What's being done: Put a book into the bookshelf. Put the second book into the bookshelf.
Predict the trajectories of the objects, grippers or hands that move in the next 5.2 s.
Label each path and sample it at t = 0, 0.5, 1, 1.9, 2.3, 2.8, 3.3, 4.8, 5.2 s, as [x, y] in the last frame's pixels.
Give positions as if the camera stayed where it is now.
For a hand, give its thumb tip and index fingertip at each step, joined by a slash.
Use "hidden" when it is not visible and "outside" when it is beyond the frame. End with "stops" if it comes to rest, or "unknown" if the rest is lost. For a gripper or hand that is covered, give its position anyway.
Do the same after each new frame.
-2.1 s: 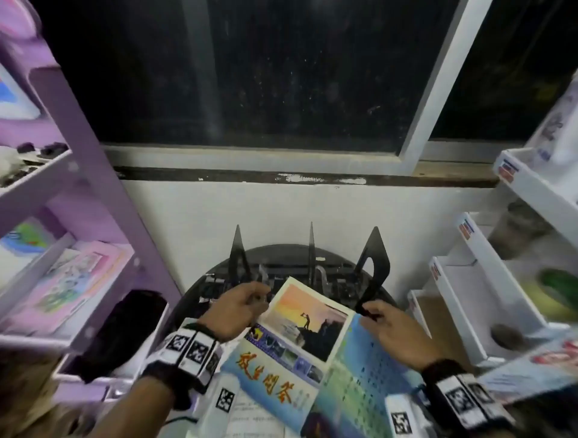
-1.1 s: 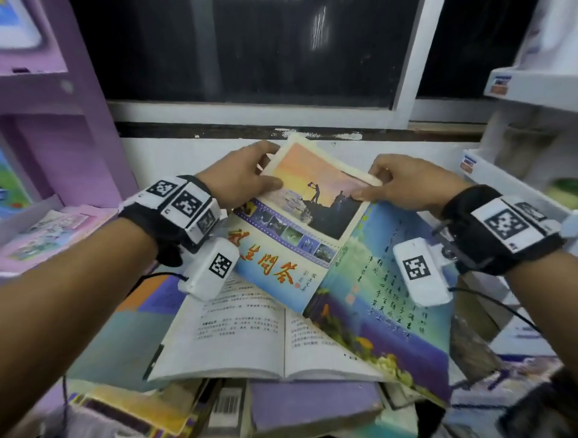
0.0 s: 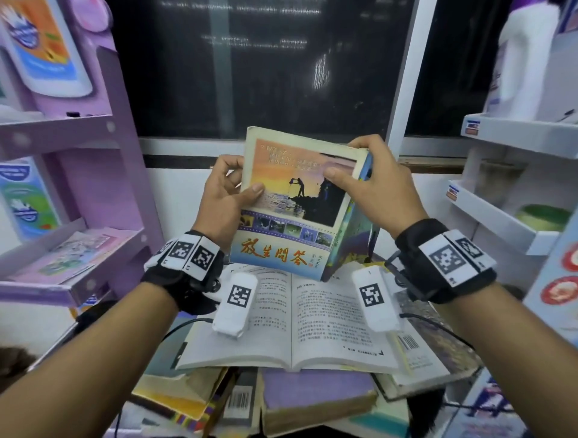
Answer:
thin blue book with sunset cover: [296, 202] [303, 209] [289, 203] [274, 179] [253, 182] [238, 207] [230, 208] [240, 216] [240, 216]
left hand: [263, 186]/[249, 170] [271, 180]/[262, 154] [259, 175]/[264, 160] [237, 187]/[240, 175] [240, 197]/[241, 192] [241, 202]/[241, 192] [236, 209]/[240, 194] [240, 235]/[239, 235] [257, 265]/[250, 267]
right hand: [327, 167]/[346, 150] [332, 157]/[335, 122] [314, 156]/[312, 125] [303, 146]/[295, 129] [278, 161]/[277, 154] [250, 184]/[256, 176] [230, 199]/[242, 186] [270, 217]/[279, 224] [318, 261]/[328, 260]

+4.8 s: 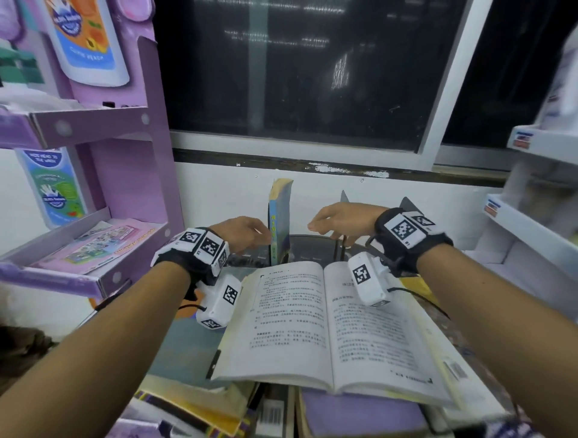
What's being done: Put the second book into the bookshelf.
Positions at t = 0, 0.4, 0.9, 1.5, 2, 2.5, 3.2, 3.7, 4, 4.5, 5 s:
cream-yellow paperback book: [327, 325] [327, 325] [327, 325] [330, 312] [337, 229] [335, 236] [337, 250] [330, 254] [323, 242] [324, 242] [326, 250]
left hand: [274, 239]/[271, 238] [290, 272]/[281, 273] [284, 288]/[275, 276] [286, 254]/[283, 231] [306, 197]/[295, 170] [308, 202]/[306, 176] [342, 187]/[339, 164] [354, 193]/[340, 172] [311, 182]/[315, 178] [282, 173]/[297, 167] [303, 193]/[299, 184]
right hand: [308, 224]/[315, 230] [358, 274]/[365, 273] [363, 302]/[367, 283] [383, 269]/[383, 245] [374, 203]/[390, 170] [384, 198]/[375, 173] [348, 185]/[353, 167] [331, 225]/[345, 165] [333, 214]/[338, 171] [343, 216]/[345, 174] [342, 218]/[355, 182]

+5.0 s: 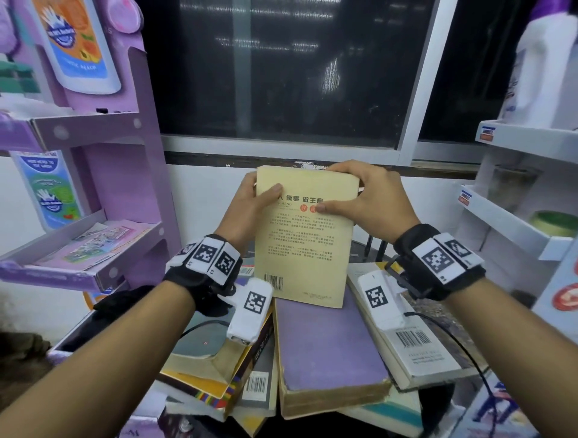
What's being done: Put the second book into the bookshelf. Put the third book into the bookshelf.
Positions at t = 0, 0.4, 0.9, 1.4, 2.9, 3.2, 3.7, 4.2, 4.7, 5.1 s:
cream-yellow paperback book: [303, 235] [307, 238] [314, 247] [302, 231] [269, 220] stops
left hand: [279, 184]/[277, 176] [285, 193]/[281, 182] [300, 195]/[305, 183] [267, 184]/[268, 171] [254, 188]/[261, 183] [255, 188]/[261, 182] [255, 188]/[262, 184] [253, 188]/[260, 185] [251, 195]/[253, 187] [232, 212]/[232, 207]
right hand: [313, 203]/[326, 172] [317, 204]/[322, 171] [318, 207]/[312, 171] [312, 183]/[309, 175] [263, 198]/[268, 181] [264, 201]/[270, 180] [260, 218]/[267, 186] [255, 217]/[265, 184] [261, 210]/[271, 195] [258, 220]/[275, 222]

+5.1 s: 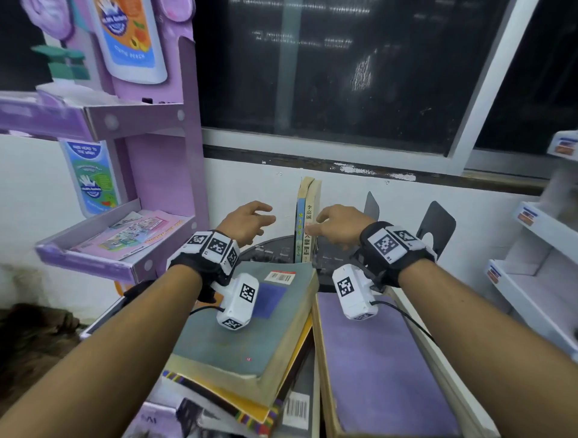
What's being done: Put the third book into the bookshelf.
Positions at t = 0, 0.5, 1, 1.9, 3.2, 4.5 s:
thick gray-green book with orange band: [248, 316] [248, 316] [248, 318] [247, 315] [247, 267] [252, 287]
left hand: [275, 216]/[274, 209] [244, 269]/[236, 275] [237, 305]/[217, 303] [232, 311]/[222, 282] [230, 253]/[206, 207] [228, 210]/[241, 199]
right hand: [303, 226]/[319, 229] [279, 267]/[303, 259] [284, 280]/[304, 272] [302, 287]/[310, 270] [296, 217]/[285, 183] [271, 204]/[261, 195]

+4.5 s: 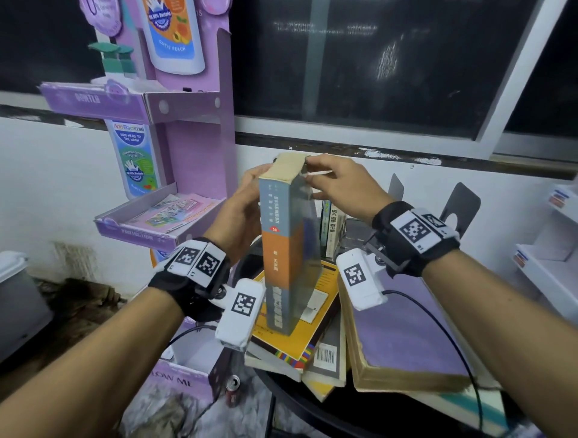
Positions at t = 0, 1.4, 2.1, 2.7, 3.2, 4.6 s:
thick gray-green book with orange band: [291, 244] [322, 243] [311, 235] [398, 164] [403, 185] [352, 200]
left hand: [272, 176]/[280, 170] [289, 147]/[303, 153] [284, 136]/[294, 149] [304, 129]/[309, 131] [336, 174]/[332, 163] [339, 179]/[339, 174]
right hand: [307, 175]/[296, 167] [330, 205]/[332, 156] [320, 188]/[332, 147] [416, 101]/[433, 75] [411, 129]/[429, 109] [342, 179]/[358, 158]

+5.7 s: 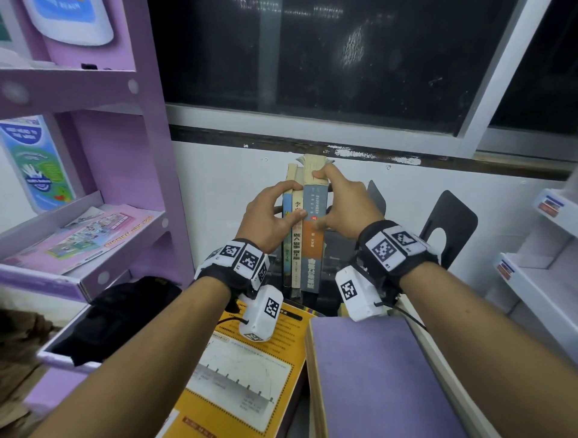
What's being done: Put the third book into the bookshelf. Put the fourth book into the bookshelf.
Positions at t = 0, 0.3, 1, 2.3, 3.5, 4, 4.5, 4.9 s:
thick gray-green book with orange band: [313, 230] [315, 231] [317, 231] [343, 252] stops
thick purple book: [377, 381] [377, 381] [377, 381] [364, 372] [359, 367] [361, 284] [366, 297] [364, 293]
left hand: [304, 208]/[300, 186] [305, 208]/[304, 187] [306, 209]/[305, 187] [362, 359]/[331, 322] [363, 351]/[358, 316] [384, 274]/[398, 222] [389, 296]/[403, 244] [369, 270]/[346, 208]
right hand: [310, 224]/[315, 178] [310, 228]/[317, 181] [312, 218]/[320, 181] [392, 379]/[373, 318] [398, 384]/[382, 307] [407, 309]/[393, 220] [407, 320]/[404, 238] [410, 300]/[405, 228]

